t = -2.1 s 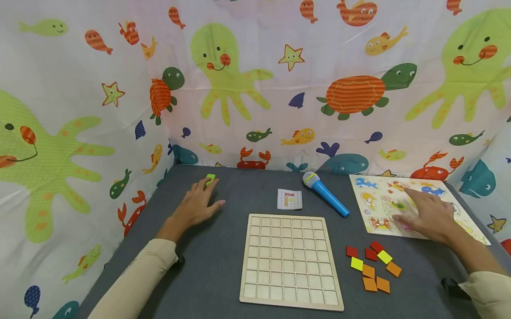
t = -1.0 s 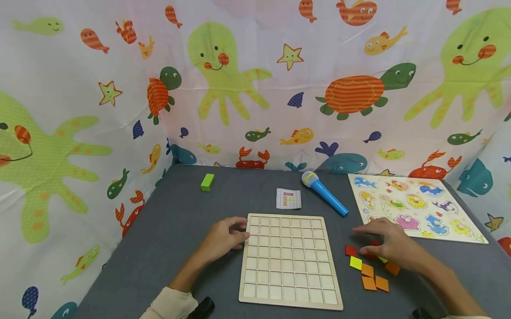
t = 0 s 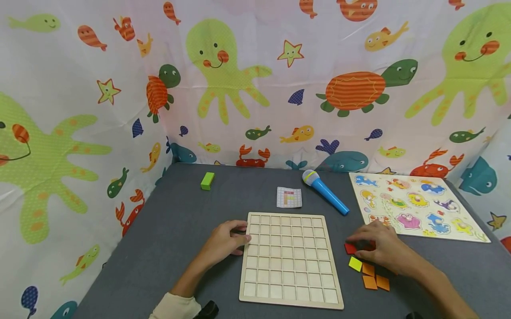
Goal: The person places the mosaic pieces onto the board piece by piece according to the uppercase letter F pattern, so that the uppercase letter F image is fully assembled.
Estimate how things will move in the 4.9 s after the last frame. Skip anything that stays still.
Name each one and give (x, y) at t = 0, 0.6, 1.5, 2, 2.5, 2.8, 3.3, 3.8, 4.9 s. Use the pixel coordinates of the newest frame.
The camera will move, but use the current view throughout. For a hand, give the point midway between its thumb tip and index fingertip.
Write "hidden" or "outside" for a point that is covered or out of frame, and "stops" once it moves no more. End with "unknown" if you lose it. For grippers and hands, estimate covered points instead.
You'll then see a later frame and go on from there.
red square tile: (350, 248) (340, 242) (307, 228) (293, 226) (283, 227) (279, 228) stops
right hand: (349, 247) (338, 242) (308, 228) (294, 227) (284, 227) (279, 228) (277, 229) (276, 229) (312, 228)

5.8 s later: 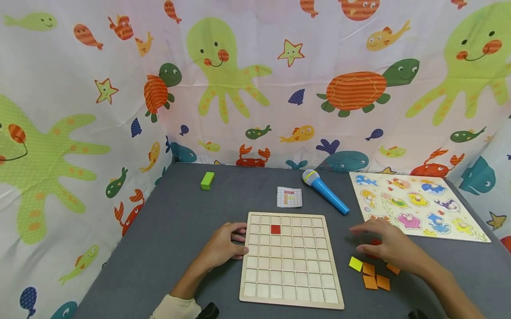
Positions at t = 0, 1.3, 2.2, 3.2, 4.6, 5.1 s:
red square tile: hidden (371, 253) (354, 244) (321, 233) (293, 226) (288, 229)
right hand: (351, 239) (370, 250) (351, 245) (321, 233) (293, 225) (288, 228)

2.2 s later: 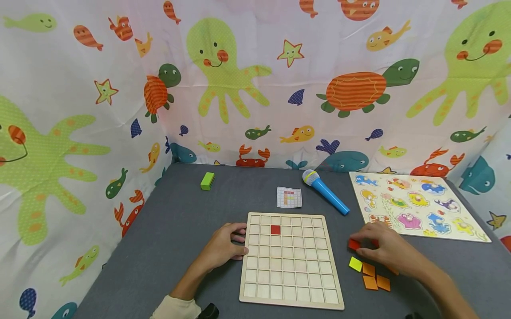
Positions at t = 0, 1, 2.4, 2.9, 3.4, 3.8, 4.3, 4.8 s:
red square tile: (354, 245) (321, 234) (293, 226) (288, 229) stops
right hand: (351, 246) (321, 233) (293, 226) (288, 229) (287, 229) (287, 229) (298, 228) (316, 229)

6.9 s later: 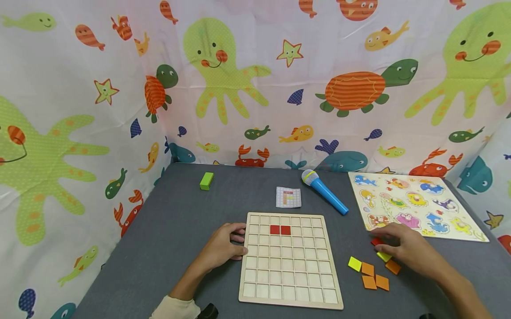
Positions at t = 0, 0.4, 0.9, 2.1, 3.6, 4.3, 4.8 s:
red square tile: (377, 242) (375, 242) (377, 243) (340, 233) (300, 230) stops
right hand: (371, 240) (372, 240) (374, 241) (337, 233) (300, 229) stops

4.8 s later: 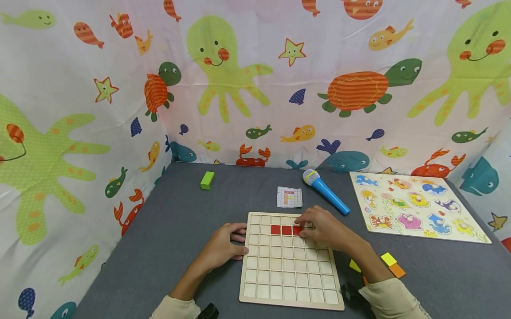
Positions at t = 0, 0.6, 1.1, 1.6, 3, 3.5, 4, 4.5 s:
right hand: (298, 228) (305, 227) (324, 230) (343, 237) (388, 256) (391, 260) stops

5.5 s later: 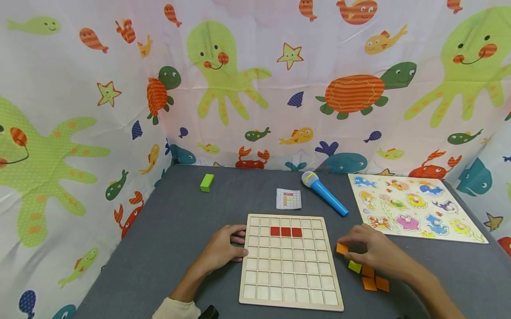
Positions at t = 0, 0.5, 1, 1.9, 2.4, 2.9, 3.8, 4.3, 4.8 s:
orange square tile: (342, 248) (324, 244) (311, 242) (290, 241) (282, 241) (277, 240) stops
right hand: (338, 249) (321, 244) (310, 240) (290, 241) (282, 241) (278, 241) (276, 241) (284, 239) (303, 241)

